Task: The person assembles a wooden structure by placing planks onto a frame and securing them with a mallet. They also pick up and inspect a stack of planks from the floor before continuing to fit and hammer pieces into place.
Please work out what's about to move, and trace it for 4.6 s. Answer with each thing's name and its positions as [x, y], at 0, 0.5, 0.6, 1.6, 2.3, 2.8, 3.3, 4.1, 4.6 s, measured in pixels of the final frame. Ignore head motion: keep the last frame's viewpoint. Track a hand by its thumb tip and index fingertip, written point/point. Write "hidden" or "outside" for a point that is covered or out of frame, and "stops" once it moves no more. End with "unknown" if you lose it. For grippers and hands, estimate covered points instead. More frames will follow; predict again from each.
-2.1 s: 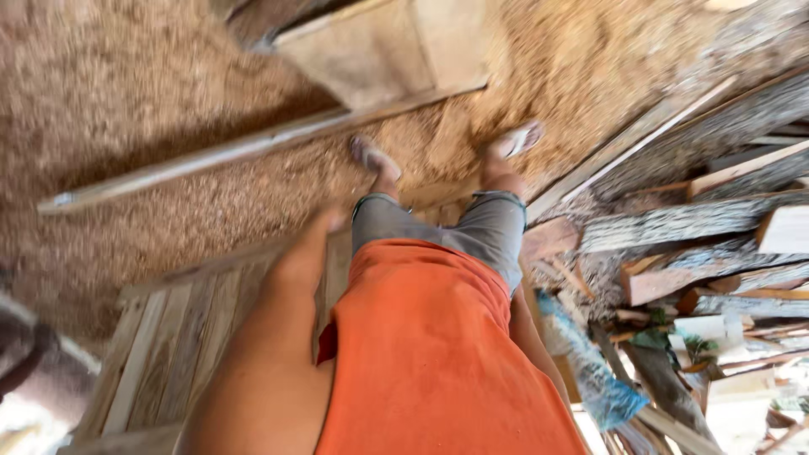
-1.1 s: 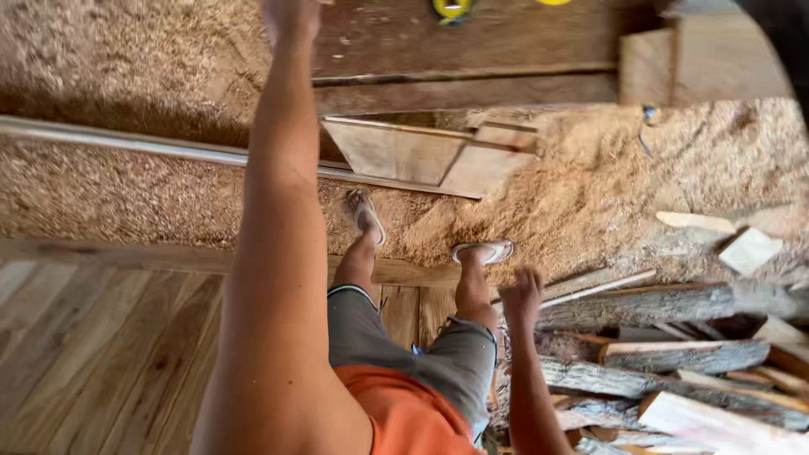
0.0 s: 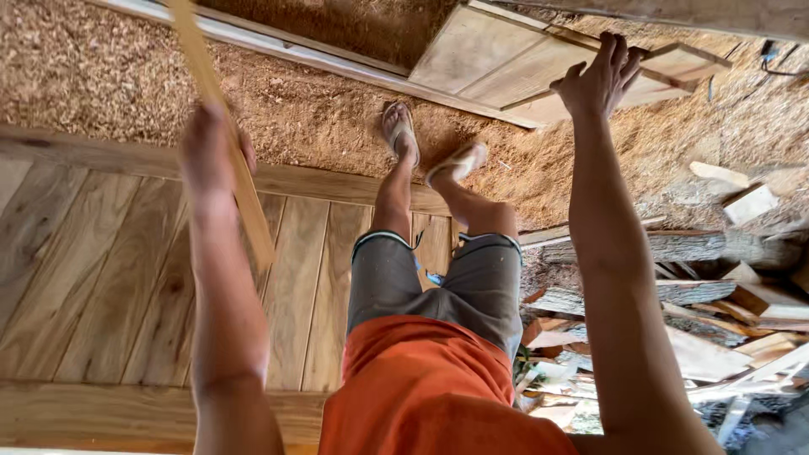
thin wooden strip: [222, 126] [364, 222] [364, 223] [363, 221] [390, 224] [409, 225] [417, 222] [375, 197] [415, 168]
partly assembled wooden door panel: [537, 70] [485, 152] [480, 154] [480, 154] [468, 155] [469, 154] [468, 147] [469, 155] [439, 136]
left hand: [213, 105]/[238, 111] [369, 221]/[371, 201] [367, 219]/[372, 203] [362, 216]/[360, 197] [390, 194]/[385, 192] [398, 167]/[402, 181] [407, 168]/[405, 182] [371, 142]/[365, 147] [403, 127]/[398, 115]
right hand: [579, 75]/[612, 35] [513, 200]/[522, 178] [507, 214]/[509, 191] [512, 220]/[515, 194] [469, 214]/[467, 189] [438, 176]/[438, 169] [440, 171]/[439, 165] [438, 192]/[440, 186] [443, 178]/[438, 178]

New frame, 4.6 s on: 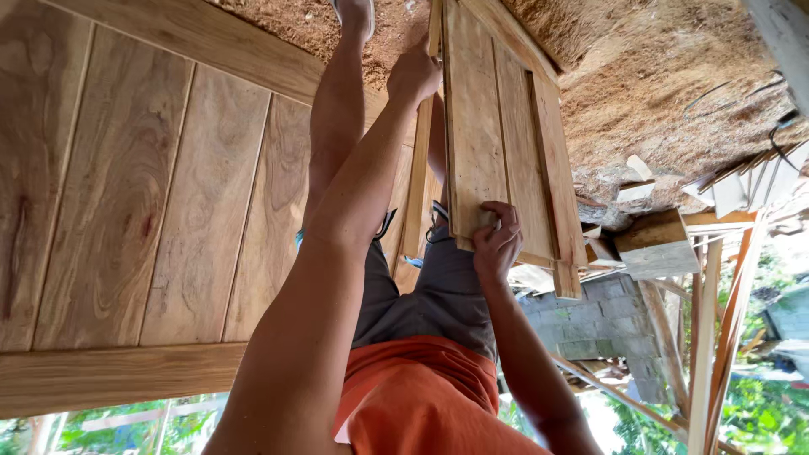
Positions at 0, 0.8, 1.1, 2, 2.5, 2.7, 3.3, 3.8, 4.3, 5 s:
thin wooden strip: [423, 126] [440, 149] [441, 144] [459, 139] [455, 122] [453, 99] hidden hidden hidden hidden
partly assembled wooden door panel: [508, 152] [512, 153] [511, 157] [488, 175] [495, 153] [501, 169] [515, 185] [526, 171] [623, 205] [647, 152]
left hand: [429, 64]/[423, 34] [441, 58]/[437, 44] [441, 63]/[440, 48] [468, 95]/[458, 100] [469, 95]/[461, 101] [463, 97]/[452, 97] [481, 108]/[464, 106] [493, 84]/[480, 86] [552, 161]/[533, 145] [649, 142]/[664, 112]
right hand: [499, 220]/[487, 210] [495, 233]/[493, 213] [498, 231]/[490, 218] [433, 229]/[430, 247] [441, 206]/[441, 180] [448, 200]/[440, 177] [465, 184]/[458, 171] [471, 158]/[462, 144] [611, 199]/[654, 176] outside

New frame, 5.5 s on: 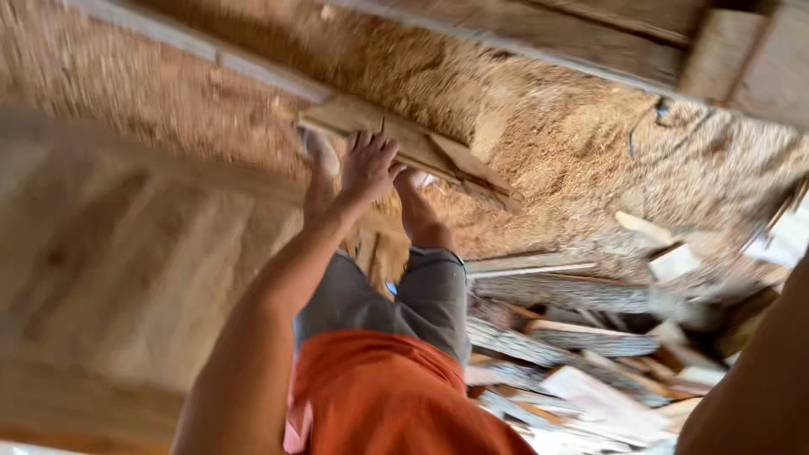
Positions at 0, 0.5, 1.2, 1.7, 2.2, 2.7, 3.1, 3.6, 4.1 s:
partly assembled wooden door panel: [411, 149] [377, 160] [334, 160] [352, 153] [336, 151] [349, 142] stops
large wooden mallet: hidden hidden [139, 85] [194, 141] [216, 125] [230, 78] [239, 120] [216, 135] [262, 72]
left hand: [408, 163]/[395, 142] [396, 182]/[393, 166] [399, 193]/[399, 194] [423, 177]/[426, 179] [408, 178]/[410, 182] [422, 179]/[427, 173] [415, 177]/[419, 168] [418, 166]/[420, 166] [436, 150]/[435, 161]

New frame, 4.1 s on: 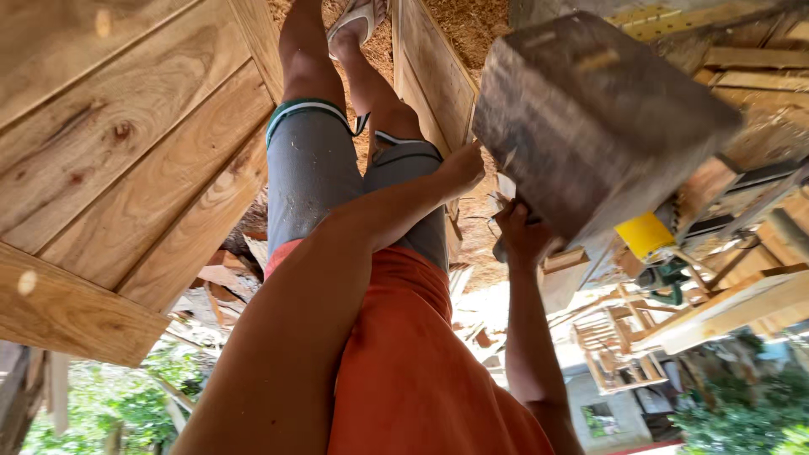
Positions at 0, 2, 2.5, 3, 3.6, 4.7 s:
partly assembled wooden door panel: [432, 82] hidden hidden hidden [496, 136] [496, 136]
large wooden mallet: [588, 133] [300, 204] [300, 226] [302, 223] [456, 232] [667, 92]
right hand: [516, 198]/[535, 189] [233, 199]/[208, 197] [229, 218]/[207, 220] [233, 212]/[207, 216] [414, 231]/[397, 226] [325, 247]/[327, 246]

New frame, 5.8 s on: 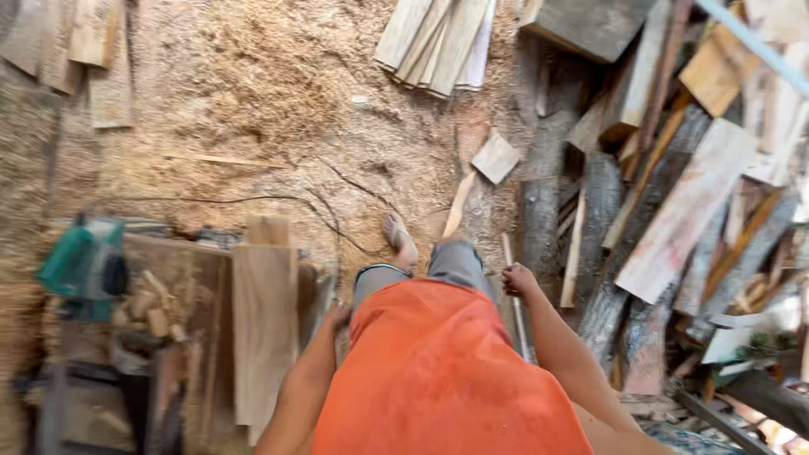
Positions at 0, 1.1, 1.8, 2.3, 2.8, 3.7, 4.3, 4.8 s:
pink plank with a dark knot: [479, 48] [479, 48] [479, 48] [480, 53] [481, 58] outside [428, 15] [408, 56]
stack of brown planks: [430, 40] [430, 40] [430, 40] [430, 40] [430, 40] [430, 40] [430, 40] [390, 15]
left hand: [360, 301]/[357, 311] outside outside unknown
right hand: [499, 264]/[496, 268] [409, 20]/[409, 22] [395, 99]/[393, 110] [391, 101]/[391, 111] [395, 97]/[387, 110] [387, 103]/[393, 104] [393, 112]/[385, 126] [400, 111]/[394, 129]

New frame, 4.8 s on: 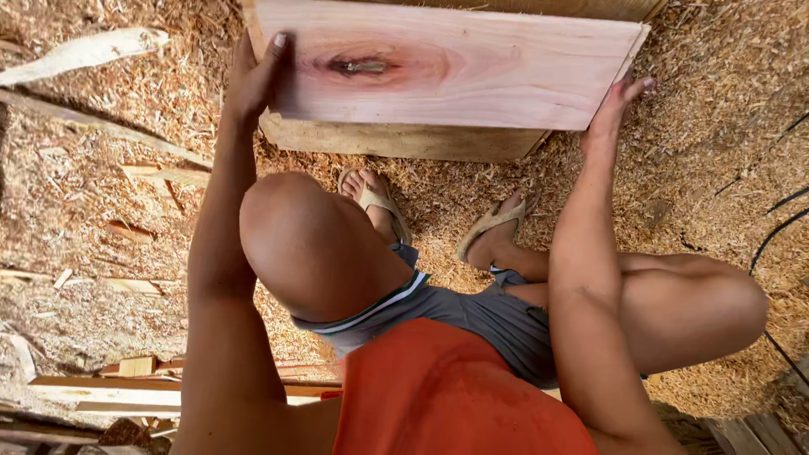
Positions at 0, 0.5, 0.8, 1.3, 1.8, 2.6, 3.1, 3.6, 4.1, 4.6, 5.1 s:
pink plank with a dark knot: [449, 66] [453, 65] [461, 68] outside hidden hidden hidden hidden hidden hidden hidden
stack of brown planks: [411, 136] [417, 135] [416, 154] [516, 331] hidden hidden hidden hidden hidden hidden hidden
left hand: [281, 48]/[266, 32] [276, 34]/[264, 32] [275, 19]/[275, 51] [142, 76]/[199, 124] unknown
right hand: [637, 82]/[651, 81] [631, 64]/[625, 66] [639, 58]/[662, 55] [738, 143]/[792, 114] outside unknown

